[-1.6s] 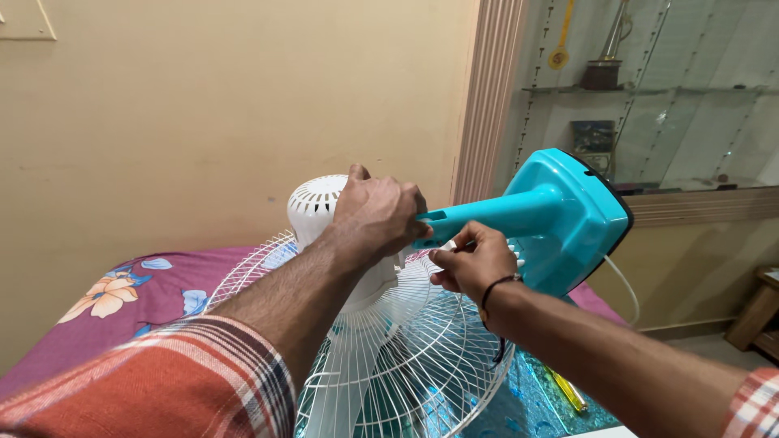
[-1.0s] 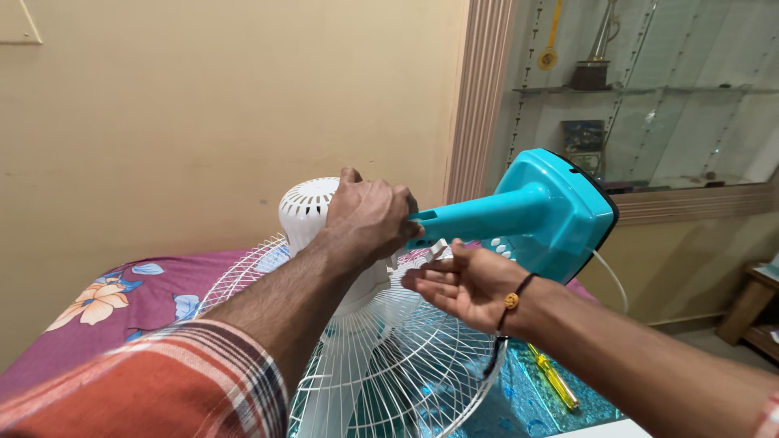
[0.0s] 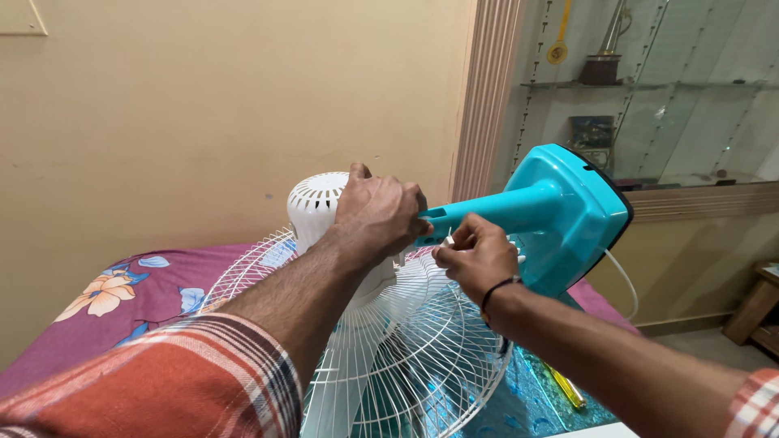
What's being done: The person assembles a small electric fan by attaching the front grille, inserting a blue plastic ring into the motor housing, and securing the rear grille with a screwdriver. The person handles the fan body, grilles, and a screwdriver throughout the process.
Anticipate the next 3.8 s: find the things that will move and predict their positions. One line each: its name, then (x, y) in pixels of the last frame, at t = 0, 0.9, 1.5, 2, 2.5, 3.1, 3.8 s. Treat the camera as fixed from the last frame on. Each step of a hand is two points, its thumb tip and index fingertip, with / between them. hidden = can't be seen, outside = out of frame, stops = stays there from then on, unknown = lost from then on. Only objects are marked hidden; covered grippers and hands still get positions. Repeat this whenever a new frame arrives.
screw with white knob: (448, 241) (434, 248) (445, 251) (444, 251) (433, 253) (449, 249) (432, 249)
right hand: (436, 249)/(454, 245) (438, 245)/(428, 252) (434, 258)/(456, 255) (457, 236)/(431, 257) (438, 245)/(438, 249) (438, 255)/(453, 253) (442, 246)/(426, 256)

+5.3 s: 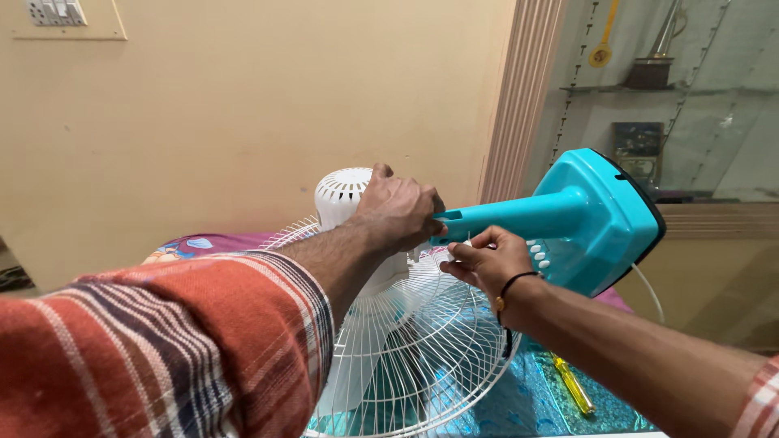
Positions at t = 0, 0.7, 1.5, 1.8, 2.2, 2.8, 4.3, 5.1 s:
screw with white knob: (467, 242) (451, 251) (457, 257) (451, 255) (456, 255) (456, 260) (533, 356) (541, 355)
right hand: (456, 247)/(468, 246) (454, 247)/(447, 257) (476, 242)/(467, 254) (458, 245)/(449, 255) (463, 245)/(471, 250) (456, 262)/(457, 262) (542, 348)/(556, 348) (546, 293)/(545, 290)

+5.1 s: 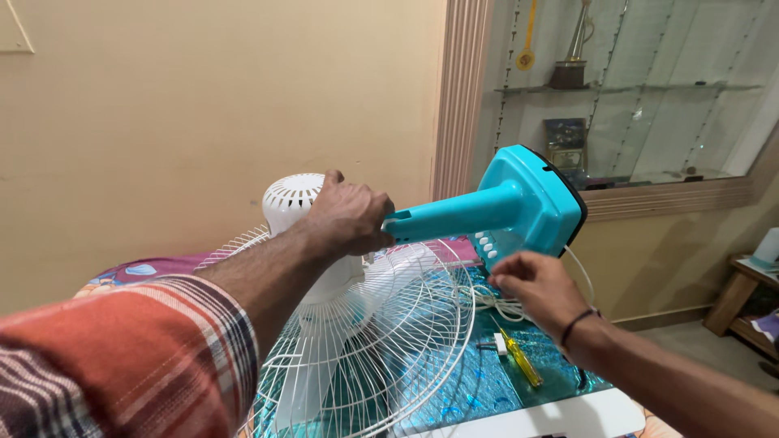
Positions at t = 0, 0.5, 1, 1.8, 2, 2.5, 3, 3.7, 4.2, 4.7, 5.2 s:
teal and white table fan: (369, 246) (357, 239) (356, 242) (361, 236) (361, 236) (361, 236) (369, 237) (357, 242) (348, 244) (352, 244) (355, 246)
white wire front grille with teal cap: (331, 367) (331, 367) (331, 367) (331, 367) (331, 367) (320, 345) (312, 345) (293, 346) (271, 341) (279, 338) (280, 339)
left hand: (387, 244)/(379, 229) (354, 212)/(352, 164) (333, 291)/(253, 246) (212, 317)/(200, 350) (209, 319)/(214, 344) (211, 299)/(185, 335) (175, 325)/(214, 304) (186, 320)/(225, 304) (180, 314)/(231, 301) (192, 306)/(237, 296) (173, 314)/(226, 293)
right hand: (497, 280)/(495, 277) (460, 240)/(460, 232) (467, 229)/(476, 193) (445, 268)/(432, 192) (416, 321)/(410, 237) (410, 426)/(384, 321) (379, 429)/(375, 322) (351, 414)/(367, 322) (323, 424)/(349, 309) (336, 403)/(357, 308) (353, 385)/(356, 306)

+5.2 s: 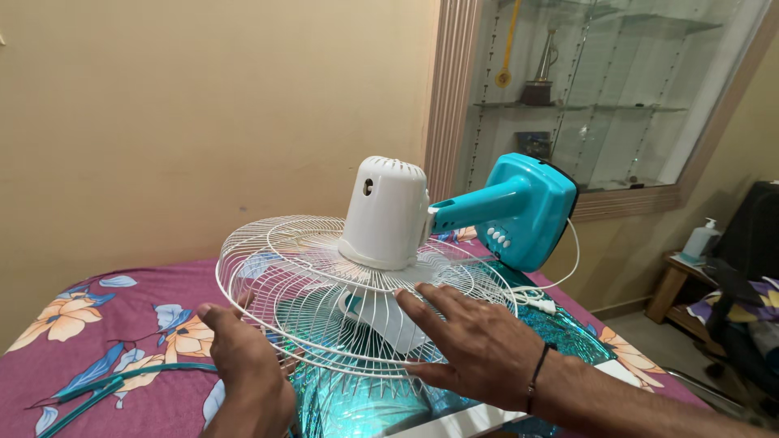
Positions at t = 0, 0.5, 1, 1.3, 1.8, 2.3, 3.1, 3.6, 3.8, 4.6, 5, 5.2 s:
teal and white table fan: (420, 231) (419, 231) (434, 239) (439, 234) (430, 231) (427, 241) (428, 233) (422, 240) (416, 239) (402, 234) (412, 232) (410, 230)
white wire front grille with teal cap: (363, 319) (365, 318) (368, 328) (369, 323) (359, 322) (359, 331) (361, 321) (356, 332) (357, 331) (337, 322) (344, 318) (342, 311)
left hand: (208, 311)/(255, 290) (275, 328)/(234, 314) (263, 336)/(219, 322) (261, 347)/(224, 325) (236, 320)/(224, 315) (237, 340)/(231, 333) (230, 335)/(228, 327) (222, 343)/(214, 326) (221, 338)/(217, 328) (172, 335)/(187, 322) (163, 310)/(191, 304) (164, 302)/(191, 291)
right hand: (411, 370)/(406, 293) (414, 363)/(407, 290) (426, 389)/(416, 310) (432, 377)/(424, 300) (442, 370)/(434, 293) (487, 325)/(461, 296) (484, 324)/(467, 289) (457, 404)/(442, 312) (482, 336)/(473, 271) (489, 230)/(470, 171) (478, 239)/(463, 202) (478, 241)/(476, 207)

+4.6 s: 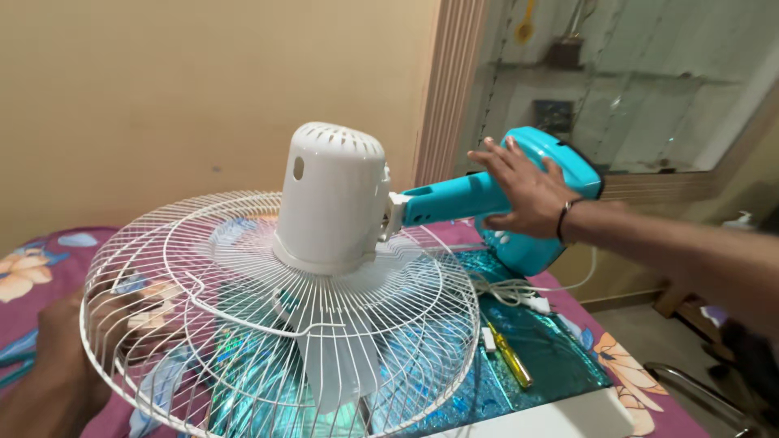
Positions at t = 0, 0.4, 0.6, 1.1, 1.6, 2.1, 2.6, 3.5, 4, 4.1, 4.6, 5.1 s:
teal and white table fan: (386, 223) (388, 229) (384, 228) (411, 229) (426, 242) (436, 230) (397, 208) (371, 210) (369, 201) stops
white wire front grille with teal cap: (307, 314) (307, 316) (303, 311) (334, 303) (352, 315) (361, 309) (325, 297) (303, 300) (303, 282) (305, 283) (300, 276) (304, 276)
left hand: (115, 318)/(136, 304) (88, 299)/(129, 290) (83, 292)/(125, 277) (179, 279)/(191, 267) (198, 298)/(206, 269) (210, 270)/(222, 272) (124, 220)/(138, 223) (138, 241)/(153, 236) (185, 214)/(171, 218) (185, 219)/(173, 222) (165, 227)/(159, 225) (161, 233)/(154, 225)
right hand: (486, 229)/(470, 155) (471, 239)/(459, 191) (471, 242)/(473, 200) (489, 265)/(509, 220) (498, 284)/(520, 236) (507, 268)/(517, 216) (489, 241)/(495, 182) (458, 242)/(461, 192) (446, 227)/(458, 185) (447, 226)/(455, 183) (457, 250)/(465, 181) (548, 240)/(548, 187)

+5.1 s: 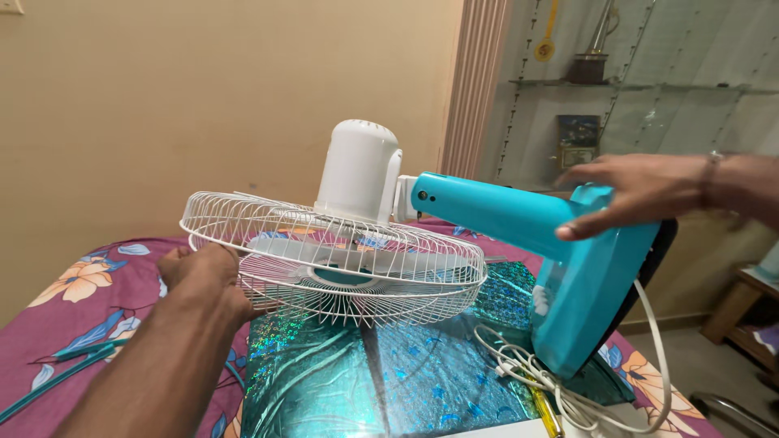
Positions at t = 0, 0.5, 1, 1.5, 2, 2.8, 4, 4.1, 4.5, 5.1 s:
teal and white table fan: (399, 207) (394, 204) (394, 207) (395, 191) (398, 186) (410, 170) (427, 172) (430, 172) (437, 169) (446, 194)
white wire front grille with teal cap: (343, 277) (339, 275) (335, 278) (304, 257) (303, 255) (286, 285) (284, 308) (282, 305) (288, 306) (278, 317)
left hand: (226, 238)/(218, 233) (219, 252)/(209, 244) (217, 249)/(201, 239) (184, 163)/(167, 152) (193, 146)/(176, 133) (137, 277)/(114, 232) (371, 231)/(366, 233) (384, 229)/(372, 234) (399, 256)/(395, 271) (409, 299)/(411, 298)
right hand: (571, 238)/(571, 190) (570, 231)/(664, 206) (575, 252)/(604, 257) (580, 242)/(611, 259) (586, 223)/(613, 231) (579, 211)/(599, 224) (591, 216)/(608, 239) (593, 218)/(605, 238) (597, 220)/(609, 235) (603, 229)/(608, 251)

